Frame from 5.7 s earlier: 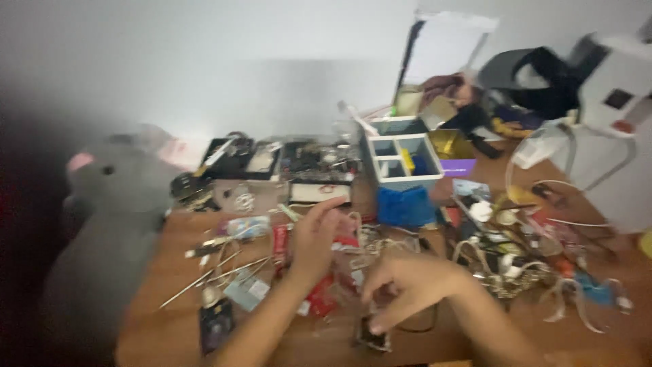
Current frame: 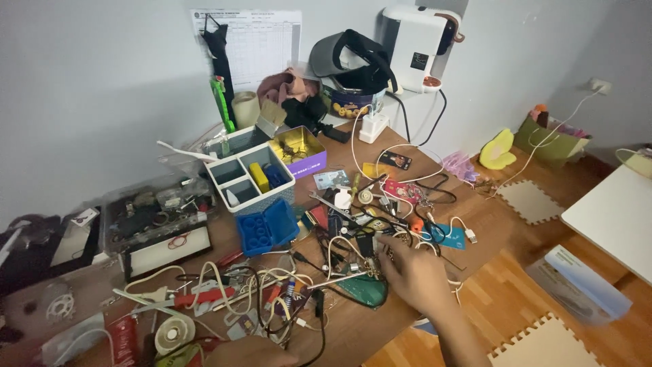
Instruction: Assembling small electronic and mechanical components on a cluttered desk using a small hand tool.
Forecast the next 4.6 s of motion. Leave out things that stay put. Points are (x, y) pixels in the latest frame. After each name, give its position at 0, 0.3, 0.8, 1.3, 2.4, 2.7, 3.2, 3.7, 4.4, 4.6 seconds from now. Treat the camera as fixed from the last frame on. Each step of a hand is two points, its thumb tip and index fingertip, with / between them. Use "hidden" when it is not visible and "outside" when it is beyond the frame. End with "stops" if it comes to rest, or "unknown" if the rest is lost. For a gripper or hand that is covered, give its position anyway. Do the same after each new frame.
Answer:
small metal fastener: hidden hidden hidden hidden hidden hidden (162, 283) (171, 284) (176, 289) (177, 288)
right hand: (379, 257)/(376, 242) (340, 273)/(350, 281) (331, 283)/(339, 281) (293, 296)/(287, 305) (186, 293)/(165, 266) (203, 294)/(160, 270) (169, 286)/(149, 279) (172, 287)/(170, 277) (178, 286)/(176, 274) (176, 282)/(178, 269)

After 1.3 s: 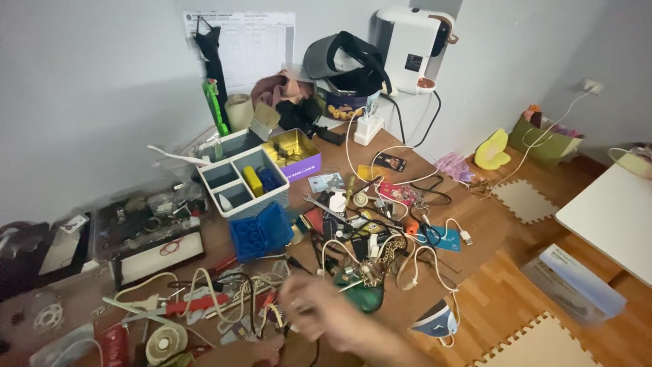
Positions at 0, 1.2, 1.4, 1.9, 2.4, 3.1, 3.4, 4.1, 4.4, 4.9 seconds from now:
small metal fastener: hidden hidden hidden (161, 285) (170, 285) (175, 290) (177, 290) (184, 292) hidden hidden
left hand: outside/(287, 357) (175, 296)/(167, 283) (167, 295)/(162, 278) (178, 293)/(165, 272) (181, 298)/(168, 274) (179, 301)/(170, 275) (185, 303)/(176, 277) (197, 311)/(186, 280) (162, 307)/(143, 273) (125, 306)/(154, 278)
right hand: (293, 296)/(288, 306) (185, 295)/(165, 268) (203, 295)/(159, 272) (168, 288)/(148, 281) (171, 289)/(170, 279) (178, 287)/(175, 276) (176, 284)/(177, 271) (183, 292)/(175, 279) (197, 326)/(179, 322) outside

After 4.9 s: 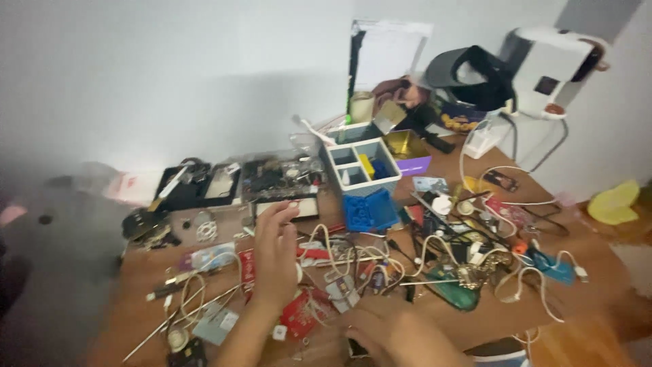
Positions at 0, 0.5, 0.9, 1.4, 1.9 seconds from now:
small metal screw: hidden hidden hidden (502, 219) (370, 324)
left hand: (289, 224)/(301, 213) (296, 229)/(307, 223) (298, 232)/(312, 230) (301, 232)/(315, 233) (312, 237)/(322, 238)
right hand: (351, 328)/(335, 323) (457, 256)/(447, 251) (506, 247)/(493, 243) (510, 226)/(503, 226) (372, 324)/(371, 316)

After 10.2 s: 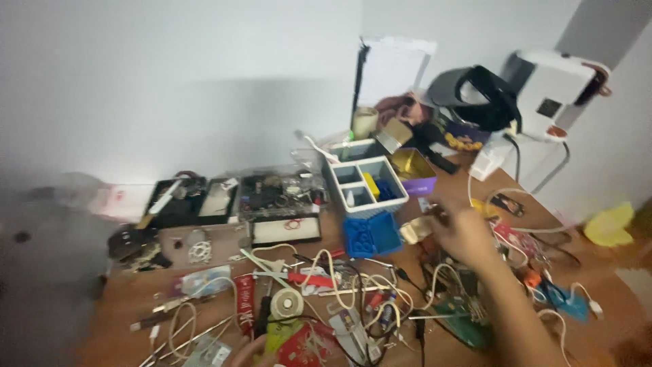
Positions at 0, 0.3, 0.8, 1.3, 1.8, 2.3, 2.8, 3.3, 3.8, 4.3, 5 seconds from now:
gold metal buckle: (415, 230) (384, 233) (280, 251) (271, 262) (260, 264) (258, 267) (237, 260) (231, 260) (256, 266) (274, 274) (288, 277)
red-handled craft knife: (301, 278) (301, 278) (301, 278) (301, 278) (301, 278) (301, 278) (292, 280) (282, 283) (318, 227) (340, 199) (329, 205)
small red screwdriver: (332, 255) (332, 255) (329, 252) (325, 250) (319, 229) (318, 248) (322, 254) (327, 261) (334, 271) stops
left hand: (274, 356)/(267, 337) (286, 325)/(278, 283) (286, 258)/(294, 246) (271, 267)/(259, 241) (247, 250)/(259, 250) (242, 252)/(262, 254) (212, 248)/(256, 249) (201, 255)/(235, 248) (218, 265)/(258, 254) (231, 261)/(267, 248) (246, 267)/(282, 254)
right hand: (427, 222)/(423, 205) (401, 217)/(379, 189) (284, 230)/(271, 217) (341, 259)/(335, 258) (325, 222)/(327, 226) (326, 252)/(326, 245) (293, 291)/(300, 281) (288, 282)/(293, 275) (319, 234)/(318, 230) (353, 200)/(354, 192) (340, 169)/(329, 197)

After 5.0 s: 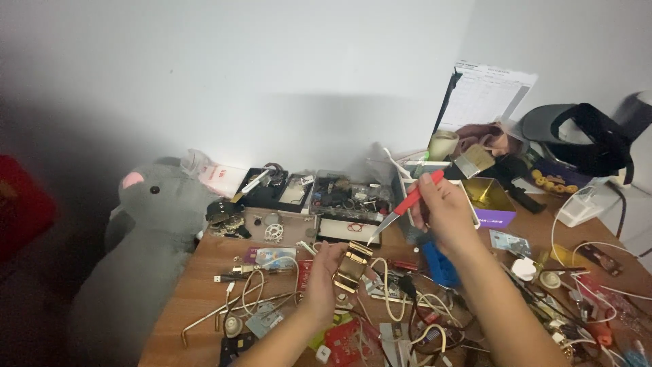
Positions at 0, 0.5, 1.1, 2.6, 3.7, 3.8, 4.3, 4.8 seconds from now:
gold metal buckle: (352, 266) (354, 266) (354, 267) (361, 266) (344, 230) stops
red-handled craft knife: (405, 206) (406, 205) (394, 212) (384, 222) (384, 210) (382, 212) (383, 217) (377, 218)
left hand: (322, 244)/(351, 243) (327, 243)/(359, 249) (331, 243)/(364, 251) (334, 237)/(369, 240) (319, 231)/(328, 222) (317, 228)/(326, 217) stops
right hand: (423, 174)/(408, 198) (424, 174)/(408, 198) (406, 182)/(396, 204) (387, 193)/(381, 216) (397, 193)/(388, 204) (393, 196)/(384, 204) (394, 203)/(386, 211) (391, 204)/(381, 213)

